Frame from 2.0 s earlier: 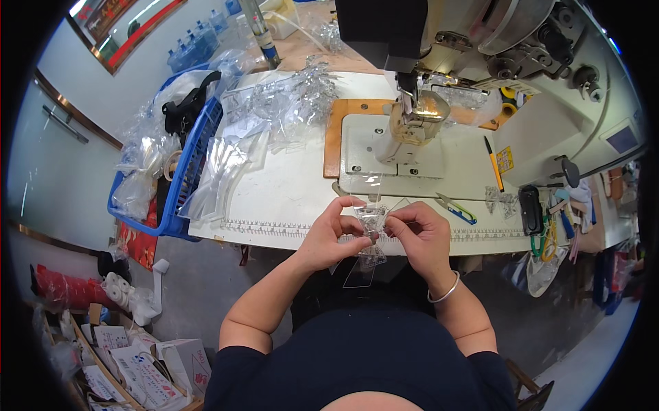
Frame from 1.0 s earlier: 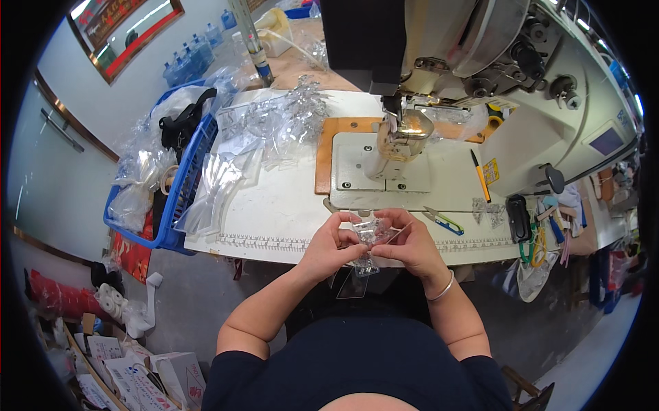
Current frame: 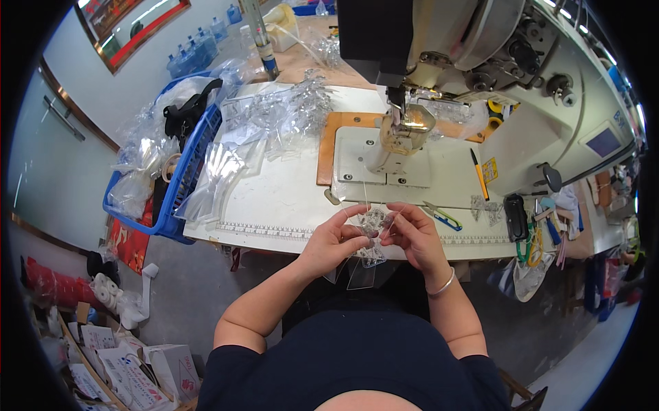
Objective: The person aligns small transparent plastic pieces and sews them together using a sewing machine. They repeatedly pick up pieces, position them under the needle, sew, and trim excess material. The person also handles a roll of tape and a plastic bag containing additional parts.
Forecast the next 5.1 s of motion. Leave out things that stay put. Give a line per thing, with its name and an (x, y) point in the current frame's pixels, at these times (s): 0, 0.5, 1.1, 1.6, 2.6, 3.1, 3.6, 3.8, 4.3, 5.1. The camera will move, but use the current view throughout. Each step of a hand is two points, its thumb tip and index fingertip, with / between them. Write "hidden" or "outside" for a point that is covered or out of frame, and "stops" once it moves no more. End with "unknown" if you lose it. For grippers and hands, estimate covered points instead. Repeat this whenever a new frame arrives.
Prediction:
clear plastic strap with silver bow: (372, 234) (374, 238) (372, 234) (364, 234) (357, 233) (361, 232) (366, 228) (361, 231) (350, 235) (347, 229)
left hand: (366, 242)/(367, 208) (372, 244)/(373, 209) (358, 247)/(363, 235) (358, 237)/(355, 228) (354, 238)/(351, 220) (358, 237)/(351, 221) (362, 233)/(350, 203) (361, 238)/(351, 201) (349, 242)/(341, 212) (347, 236)/(342, 196)
right hand: (400, 216)/(387, 207) (390, 228)/(395, 222) (389, 218)/(392, 207) (383, 221)/(381, 211) (376, 224)/(371, 215) (383, 219)/(372, 210) (385, 210)/(380, 208) (376, 213)/(374, 210) (358, 234)/(358, 213) (359, 208)/(354, 202)

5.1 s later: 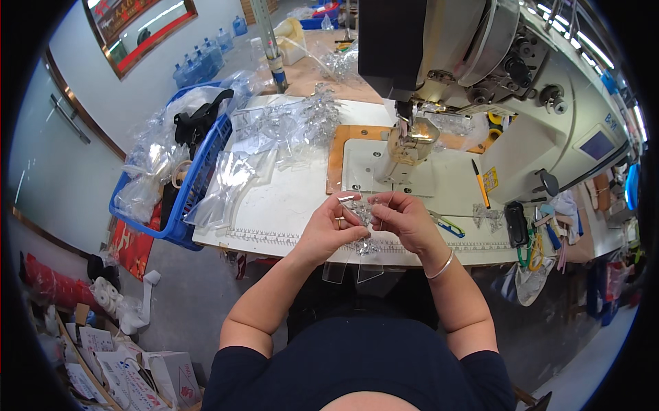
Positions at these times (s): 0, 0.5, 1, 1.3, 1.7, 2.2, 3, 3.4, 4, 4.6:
clear plastic strap with silver bow: (364, 226) (376, 222) (399, 225) (403, 226) (401, 225) (413, 215) (407, 217) (407, 216) (406, 223) (395, 234)
left hand: (365, 233)/(359, 197) (378, 230)/(377, 191) (399, 236)/(402, 196) (402, 234)/(406, 195) (402, 233)/(403, 192) (396, 220)/(390, 221) (402, 220)/(399, 221) (401, 219)/(397, 220) (403, 226)/(397, 225) (390, 234)/(389, 228)
right hand: (376, 207)/(371, 202) (388, 210)/(388, 202) (413, 207)/(411, 219) (414, 213)/(413, 220) (410, 215)/(412, 217) (424, 203)/(427, 206) (416, 205)/(415, 207) (418, 201)/(415, 207) (423, 205)/(416, 211) (405, 231)/(402, 228)

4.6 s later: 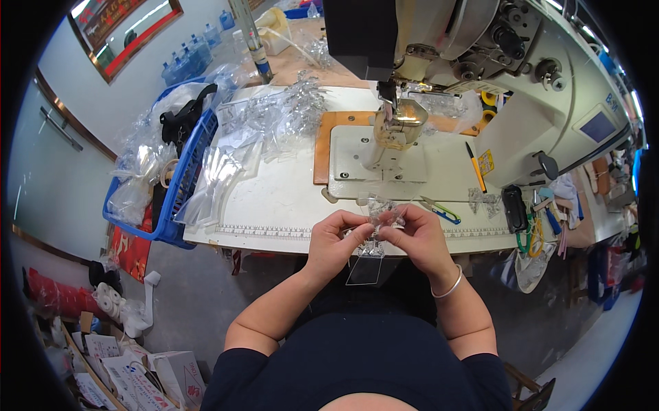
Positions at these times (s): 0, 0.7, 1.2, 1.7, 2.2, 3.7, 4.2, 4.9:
clear plastic strap with silver bow: (375, 228) (373, 229) (373, 228) (377, 229) (379, 226) (374, 230) (458, 203) (409, 121)
left hand: (370, 229)/(369, 222) (366, 237)/(365, 227) (368, 237)/(367, 224) (365, 232)/(373, 225) (367, 230)/(370, 222) (374, 232)/(370, 223) (462, 199)/(456, 174) (412, 110)/(399, 100)
right hand: (385, 226)/(382, 222) (380, 228)/(379, 218) (380, 226)/(378, 211) (384, 230)/(387, 198) (384, 226)/(394, 192) (380, 227)/(384, 218) (473, 197)/(480, 190) (432, 115)/(433, 114)

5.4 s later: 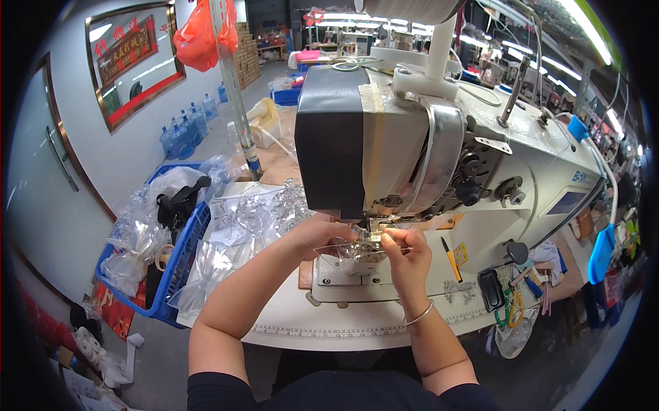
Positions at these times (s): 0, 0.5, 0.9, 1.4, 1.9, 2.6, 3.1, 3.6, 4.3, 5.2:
clear plastic strap with silver bow: (364, 246) (366, 236) (362, 235) (362, 238) (289, 221) (298, 333) (298, 339) (308, 340) stops
yellow-green and blue thread snips: hidden hidden hidden hidden hidden (308, 330) (302, 336) (323, 331) (328, 332) (314, 349)
left hand: (357, 234)/(359, 231) (357, 226)/(359, 220) (356, 225)/(357, 219) (355, 227)/(354, 221) (286, 222)/(281, 209) (299, 337)/(298, 317) (297, 340)/(298, 321) (298, 333)/(300, 324) (302, 329)/(306, 325) (309, 349)/(306, 354)
right hand: (386, 236)/(388, 231) (386, 223)/(387, 227) (383, 224)/(391, 236) (384, 223)/(390, 238) (394, 302)/(397, 291) (323, 330)/(323, 317) (318, 334)/(319, 324) (325, 332)/(323, 332) (320, 330)/(325, 329) (333, 352)/(332, 339)

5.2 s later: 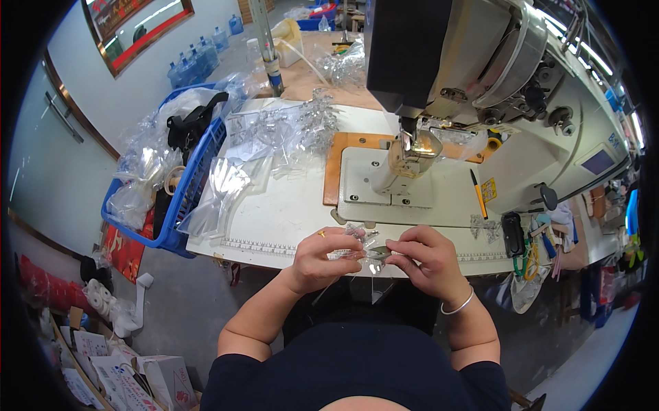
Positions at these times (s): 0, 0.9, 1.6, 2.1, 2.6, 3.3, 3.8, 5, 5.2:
clear plastic strap with silver bow: (364, 248) (370, 258) (370, 256) (367, 244) (364, 242) (361, 215) (345, 227) (345, 214) (342, 215)
yellow-green and blue thread snips: (379, 252) (375, 261) (385, 253) (402, 239) (388, 227) (440, 235) stops
left hand: (358, 260)/(357, 265) (363, 265)/(357, 272) (359, 266)/(358, 268) (356, 244)/(360, 237) (350, 235)/(354, 232) (344, 220)/(340, 206) (345, 233)/(338, 202) (343, 227)/(341, 196) (341, 228)/(339, 198)
right hand: (390, 262)/(391, 245) (386, 261)/(385, 248) (390, 256)/(389, 245) (386, 250)/(385, 231) (373, 240)/(371, 237) (387, 231)/(389, 218) (393, 244)/(396, 233) (362, 220)/(371, 206) (361, 221)/(370, 207)

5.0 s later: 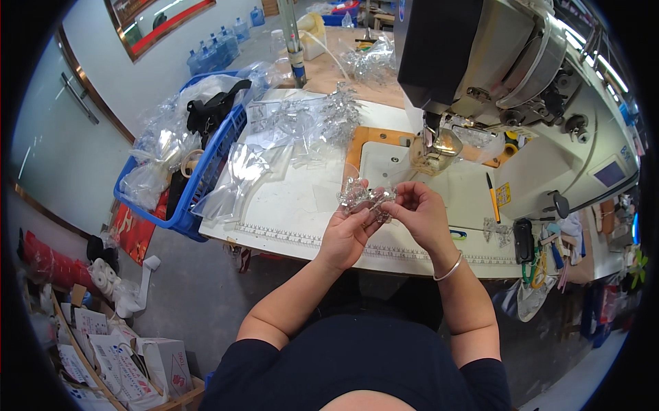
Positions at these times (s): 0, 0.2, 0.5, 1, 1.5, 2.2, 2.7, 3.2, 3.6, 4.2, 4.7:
clear plastic strap with silver bow: (368, 199) (365, 200) (364, 201) (355, 206) (351, 207) (340, 212) (335, 206) (339, 207) (332, 206) (321, 211) (333, 224)
left hand: (365, 211)/(364, 182) (364, 213)/(363, 183) (361, 214)/(359, 184) (357, 213)/(356, 190) (348, 206)/(349, 193) (341, 210)/(338, 196) (335, 207)/(333, 192) (341, 209)/(337, 193) (339, 207)/(332, 194) (327, 211)/(322, 199) (337, 222)/(338, 212)
right hand: (385, 206)/(393, 193) (384, 207)/(392, 194) (382, 208)/(390, 194) (374, 214)/(384, 199) (382, 210)/(375, 211) (366, 224)/(368, 211) (350, 222)/(360, 209) (353, 220)/(363, 210) (353, 228)/(365, 213) (353, 249)/(356, 226) (362, 245)/(350, 241)

